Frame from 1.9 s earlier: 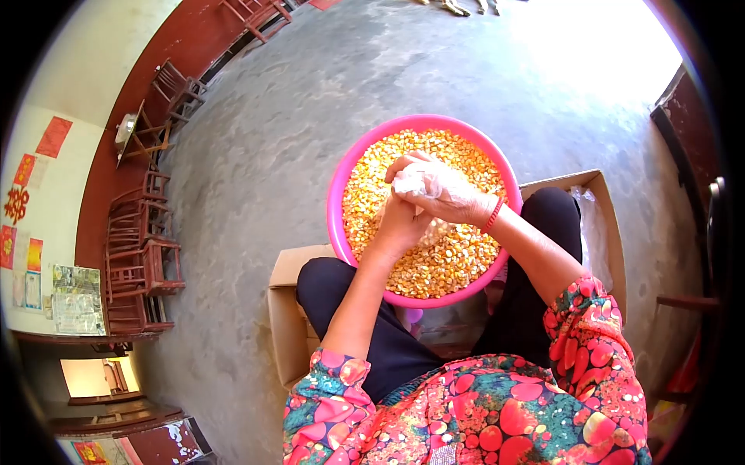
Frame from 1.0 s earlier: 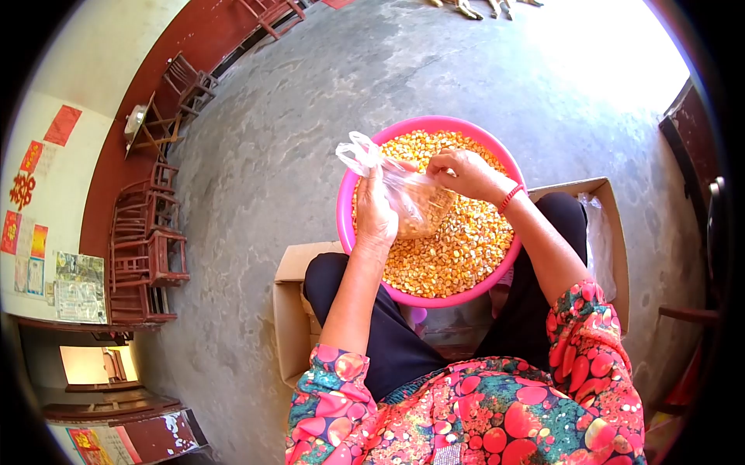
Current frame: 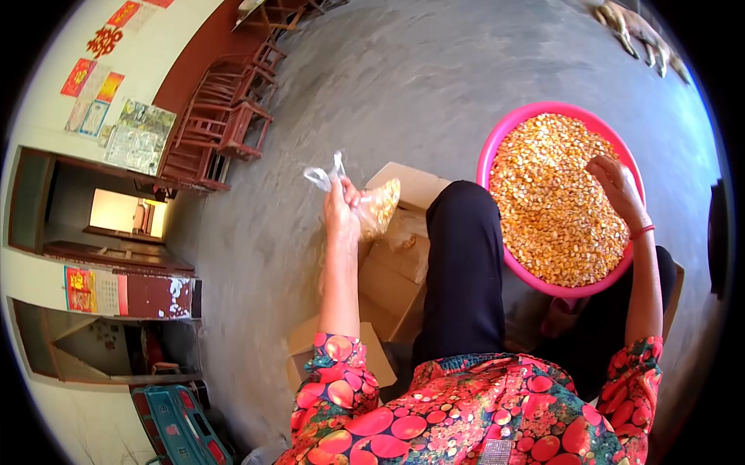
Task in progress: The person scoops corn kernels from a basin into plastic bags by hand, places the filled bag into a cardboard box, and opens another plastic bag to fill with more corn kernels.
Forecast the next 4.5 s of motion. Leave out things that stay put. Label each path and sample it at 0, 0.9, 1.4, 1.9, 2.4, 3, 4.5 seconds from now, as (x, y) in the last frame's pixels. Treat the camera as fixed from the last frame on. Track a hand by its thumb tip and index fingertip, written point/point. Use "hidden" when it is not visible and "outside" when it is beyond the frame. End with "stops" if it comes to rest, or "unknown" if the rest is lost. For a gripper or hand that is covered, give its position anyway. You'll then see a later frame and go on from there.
clear plastic bag filled with corn: (370, 207) (398, 280) (417, 247) (416, 251) hidden hidden hidden
thin clear plastic bag: hidden hidden hidden hidden hidden (627, 335) (593, 179)
left hand: (333, 177)/(347, 182) (389, 256)/(392, 265) (426, 251)/(429, 257) (434, 263)/(438, 264) (434, 280)/(439, 283) (428, 214)/(438, 211) (587, 191)/(593, 172)
right hand: (594, 167)/(595, 171) (596, 169)/(595, 175) (592, 171)/(592, 179) (589, 180)/(588, 180) (667, 171)/(662, 167) (634, 344)/(633, 343) (612, 218)/(628, 193)

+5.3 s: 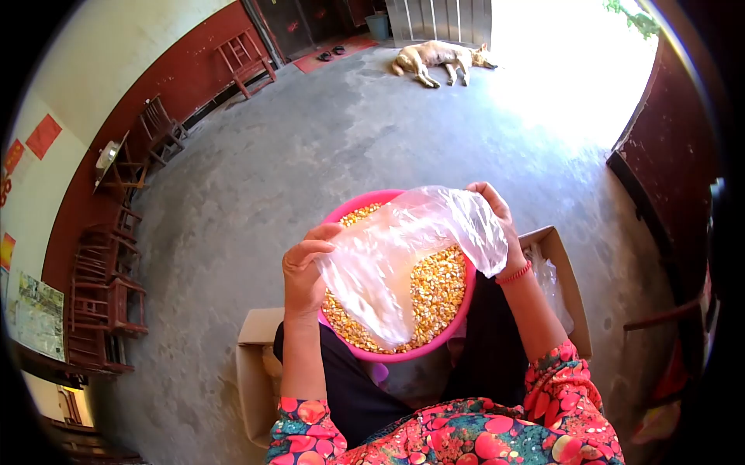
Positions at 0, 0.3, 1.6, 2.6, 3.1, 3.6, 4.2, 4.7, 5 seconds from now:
thin clear plastic bag: (402, 238) (387, 252) (394, 250) (365, 250) (367, 252) (377, 244) (383, 269) (373, 264) (375, 261)
left hand: (324, 256)/(332, 241) (332, 259)/(308, 198) (366, 260)/(344, 222) (329, 244)/(331, 242) (318, 241)/(326, 238) (340, 248)/(349, 243) (352, 259)/(358, 259) (320, 246)/(327, 249) (336, 251)/(338, 248)
right hand: (471, 198)/(467, 196) (404, 196)/(399, 195) (418, 201)/(407, 203) (410, 250)/(404, 237) (414, 258)/(403, 244) (401, 239)/(401, 207) (387, 266)/(379, 248) (400, 281)/(388, 269) (404, 272)/(391, 256)

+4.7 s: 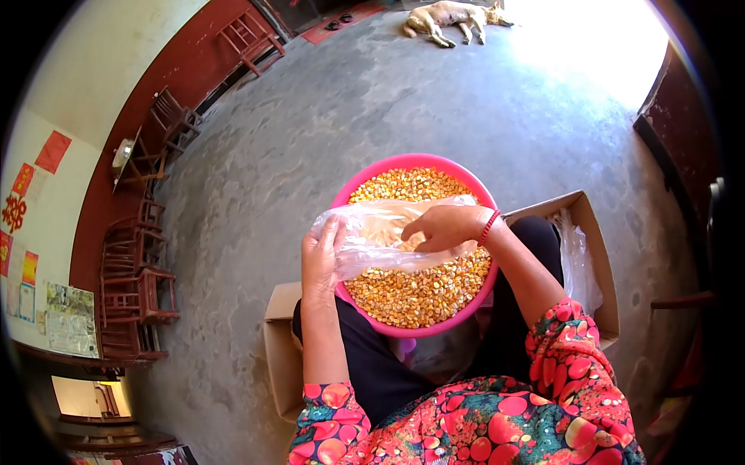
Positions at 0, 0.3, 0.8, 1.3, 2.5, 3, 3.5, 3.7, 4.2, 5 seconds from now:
thin clear plastic bag: (390, 235) (393, 231) (388, 237) (386, 222) (394, 228) (383, 219) (385, 234) (389, 233) (390, 242) (399, 254)
pink basin of corn kernels: (412, 245) (412, 245) (412, 245) (412, 245) (412, 245) (412, 245) (412, 250) (412, 253) (407, 260) (408, 261)
left hand: (333, 219)/(341, 221) (350, 223)/(353, 219) (332, 220)/(340, 218) (332, 214)/(343, 213) (353, 250)/(359, 215) (337, 243)/(343, 218) (348, 245)/(355, 230) (355, 248)/(360, 235) (365, 270)/(366, 256) (391, 304)/(386, 284)
right hand: (420, 253)/(407, 240) (423, 243)/(410, 224) (406, 237)/(394, 204) (395, 258)/(368, 226) (400, 209)/(388, 174) (434, 170)/(428, 168) (445, 192)/(438, 173) (464, 190)/(463, 166) (482, 228)/(491, 201) (487, 229)/(491, 203)

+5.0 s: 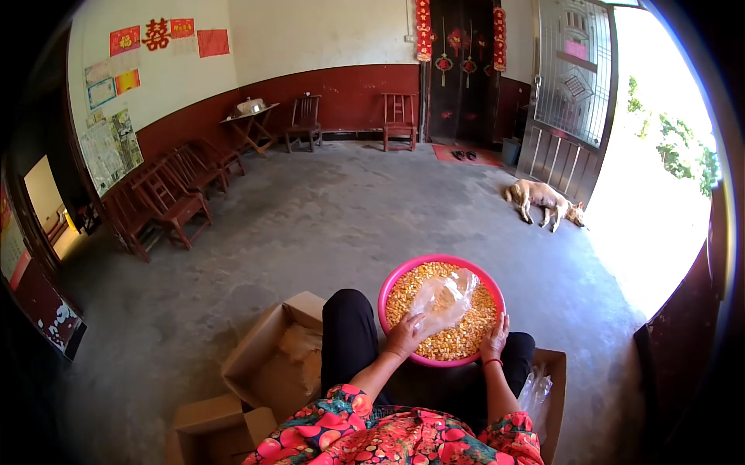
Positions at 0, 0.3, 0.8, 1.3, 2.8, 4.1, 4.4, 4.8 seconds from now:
thin clear plastic bag: (442, 301) (441, 303) (440, 305) (439, 304) (433, 317) (440, 290) (447, 290) (446, 303)
left hand: (415, 330)/(422, 315) (412, 330)/(417, 316) (408, 330)/(414, 317) (407, 329)/(415, 315) (402, 324)/(409, 310) (412, 295)/(425, 284) (427, 292)/(430, 279) (419, 302)/(423, 285)
right hand: (491, 328)/(502, 313) (490, 332)/(501, 314) (489, 332)/(496, 317) (489, 335)/(502, 318) (426, 345)/(420, 342) (437, 314)/(428, 316) (440, 294)/(438, 294) (430, 312)/(428, 305)

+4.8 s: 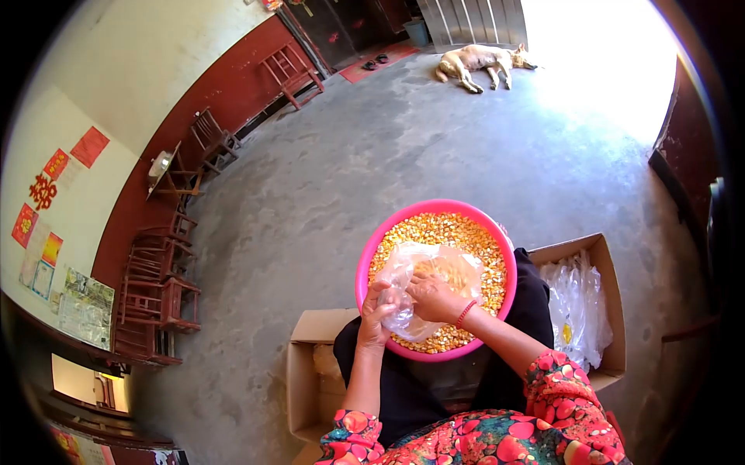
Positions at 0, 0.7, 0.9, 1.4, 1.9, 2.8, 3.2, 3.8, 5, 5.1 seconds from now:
thin clear plastic bag: (428, 285) (415, 298) (415, 293) (415, 290) (417, 290) (418, 279) (393, 276) (397, 279) (411, 282) (409, 282)
left hand: (394, 308)/(388, 285) (378, 299)/(372, 286) (396, 305)/(374, 279) (383, 306)/(374, 280) (387, 304)/(375, 282) (401, 300)/(373, 276) (393, 302)/(359, 280) (396, 299)/(358, 278) (400, 302)/(380, 279) (398, 301)/(378, 278)
right hand: (416, 301)/(410, 293) (423, 315)/(417, 310) (416, 322)/(409, 314) (414, 313)/(398, 298) (416, 308)/(397, 286) (451, 249)/(441, 234) (424, 274)/(418, 254) (445, 291)/(442, 275) (408, 261)/(401, 264) (416, 263)/(410, 264)

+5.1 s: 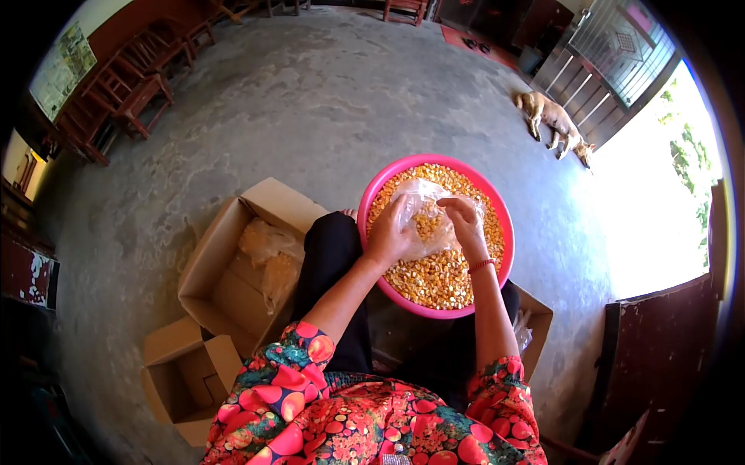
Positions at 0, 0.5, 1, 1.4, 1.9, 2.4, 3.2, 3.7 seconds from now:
right hand: (447, 208)/(439, 205) (461, 192)/(453, 183) (499, 234)/(496, 229) (449, 246)/(459, 241) (470, 229)/(469, 234) (517, 228)/(509, 229) (443, 201)/(429, 204) (470, 209)/(459, 210)

